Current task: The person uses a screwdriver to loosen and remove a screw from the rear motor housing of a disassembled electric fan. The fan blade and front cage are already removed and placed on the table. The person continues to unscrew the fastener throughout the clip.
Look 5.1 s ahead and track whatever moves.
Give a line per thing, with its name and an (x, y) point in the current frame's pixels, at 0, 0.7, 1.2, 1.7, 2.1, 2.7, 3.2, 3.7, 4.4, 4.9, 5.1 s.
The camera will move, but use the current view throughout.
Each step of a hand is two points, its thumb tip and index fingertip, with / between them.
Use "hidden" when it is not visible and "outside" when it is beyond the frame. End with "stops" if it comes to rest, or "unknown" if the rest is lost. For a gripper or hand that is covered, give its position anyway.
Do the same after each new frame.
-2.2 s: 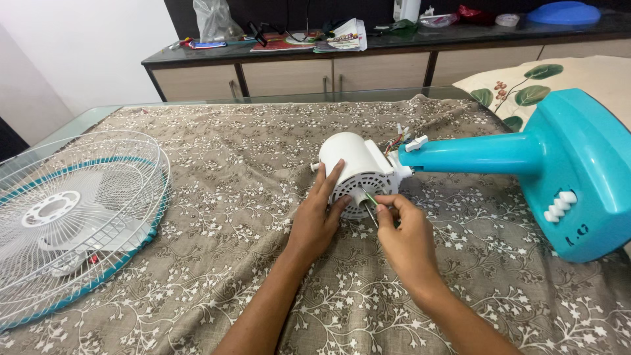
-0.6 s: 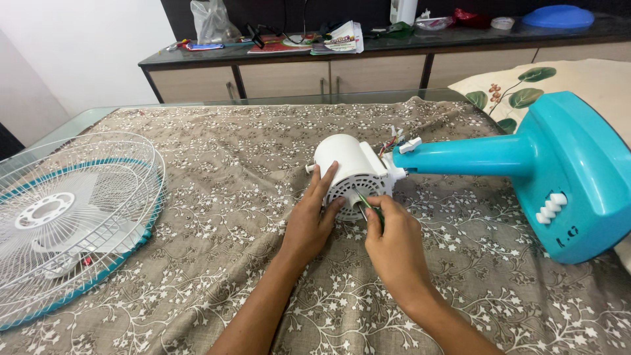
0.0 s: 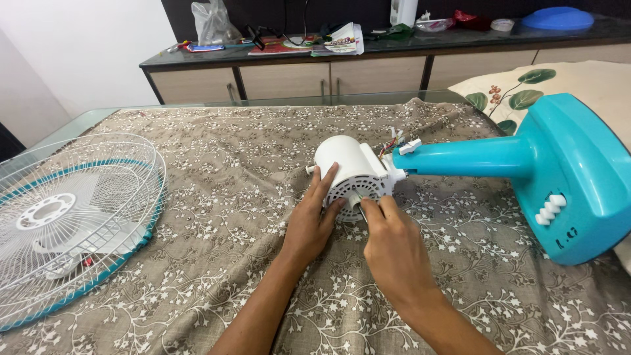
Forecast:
green-handled screwdriver: (362, 201) (376, 209) (369, 209) (363, 204) (363, 202) (377, 213) (373, 212) (364, 204) (378, 215) stops
right hand: (377, 227)/(368, 201) (371, 209)/(375, 206) (367, 214)/(371, 207) (369, 221)/(368, 209) (368, 222)/(366, 207) (372, 214)/(373, 213) (369, 215)/(374, 207) (368, 218)/(367, 203) (368, 211)/(373, 212) stops

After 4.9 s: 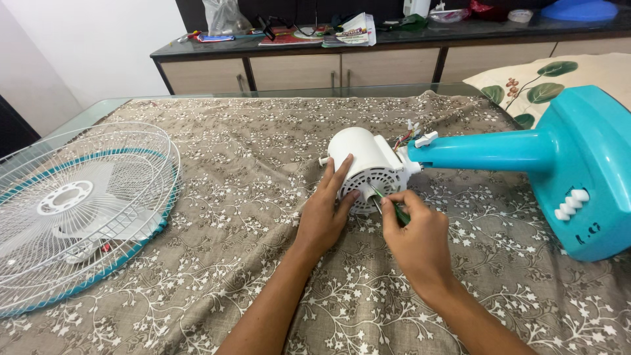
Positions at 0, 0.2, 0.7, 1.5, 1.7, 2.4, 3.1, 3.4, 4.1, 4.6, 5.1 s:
green-handled screwdriver: (391, 204) (394, 206) (392, 206) (388, 202) (381, 198) (389, 202) (377, 193) (387, 202) stops
right hand: (386, 202)/(386, 201) (387, 200)/(388, 203) (384, 199)/(387, 201) (384, 206)/(388, 198) (385, 211)/(386, 199) (385, 207)/(384, 200) (387, 217)/(376, 195) (381, 206)/(390, 180) (382, 210)/(382, 201) (391, 201)/(391, 200) (383, 207)/(386, 195)

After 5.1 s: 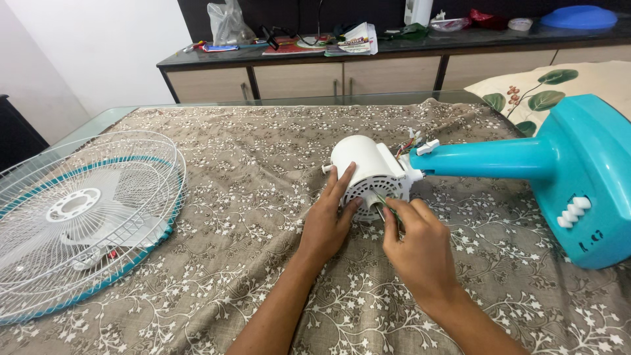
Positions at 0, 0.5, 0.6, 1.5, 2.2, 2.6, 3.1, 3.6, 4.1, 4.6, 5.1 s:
right hand: (386, 215)/(388, 202) (383, 207)/(397, 194) (392, 207)/(395, 212) (378, 212)/(391, 197) (387, 217)/(387, 204) (384, 211)/(392, 190) (389, 211)/(392, 202) (391, 219)/(385, 202) (392, 206)/(394, 198) (386, 217)/(387, 204) (396, 219)/(388, 207)

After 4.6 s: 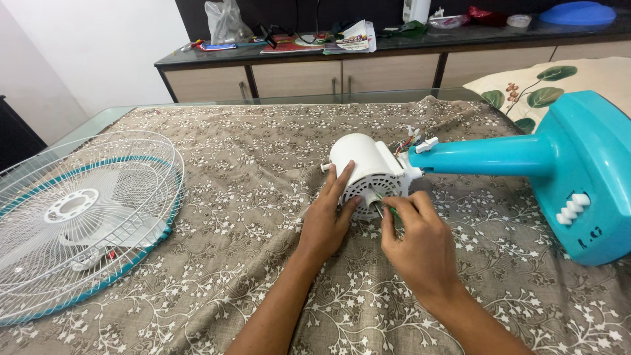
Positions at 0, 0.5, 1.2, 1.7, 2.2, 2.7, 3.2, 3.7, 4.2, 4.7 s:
green-handled screwdriver: (389, 207) (388, 204) (402, 208) stops
left hand: (361, 197)/(351, 163) (361, 198)/(352, 163) (361, 194)/(344, 165) (360, 196)/(357, 177) (360, 196)/(358, 177) (362, 198)/(365, 180) (367, 196)/(367, 188) (366, 194)/(366, 184) (315, 171)/(311, 163) (222, 187)/(222, 188)
right hand: (385, 215)/(386, 202) (396, 217)/(387, 205) (397, 214)/(398, 199) (400, 210)/(396, 198) (390, 213)/(391, 200) stops

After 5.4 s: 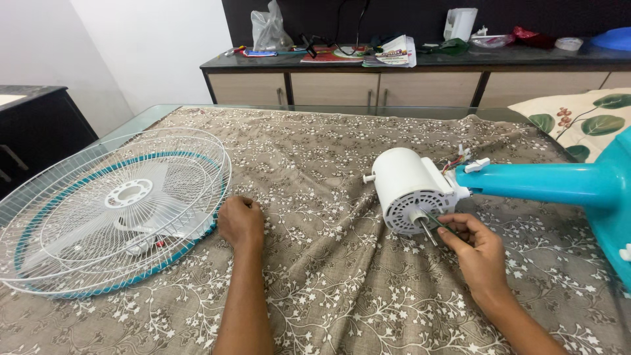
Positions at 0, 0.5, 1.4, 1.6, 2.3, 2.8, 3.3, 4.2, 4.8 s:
green-handled screwdriver: (447, 227) (450, 230) (414, 250) (418, 251) (421, 249) (421, 249) (422, 249) (418, 246) (411, 238)
left hand: (253, 206)/(251, 204) (363, 184)/(352, 175) (396, 212)/(397, 178) (396, 213)/(397, 179) stops
right hand: (440, 232)/(439, 220) (441, 229)/(440, 215) (410, 256)/(415, 242) (415, 254)/(418, 242) (416, 247)/(418, 237) (417, 249)/(421, 239) (418, 248)/(422, 239) (414, 247)/(418, 237) (409, 249)/(409, 233)

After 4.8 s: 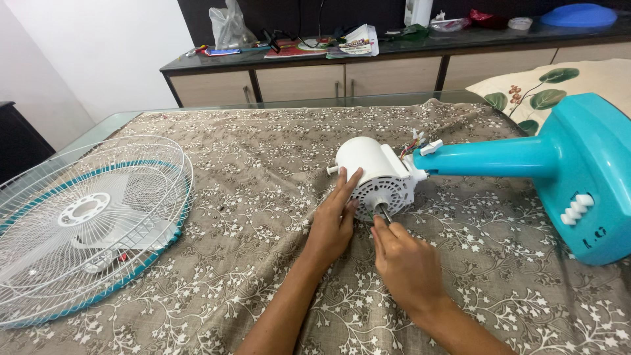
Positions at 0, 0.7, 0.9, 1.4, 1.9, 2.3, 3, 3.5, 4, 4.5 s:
right hand: (373, 235)/(373, 218) (376, 236)/(374, 216) (374, 228)/(383, 218) (377, 233)/(380, 216) (392, 248)/(376, 222) (367, 244)/(377, 225) (391, 249)/(376, 217) (375, 234)/(380, 221) (379, 243)/(376, 224) (377, 232)/(379, 220)

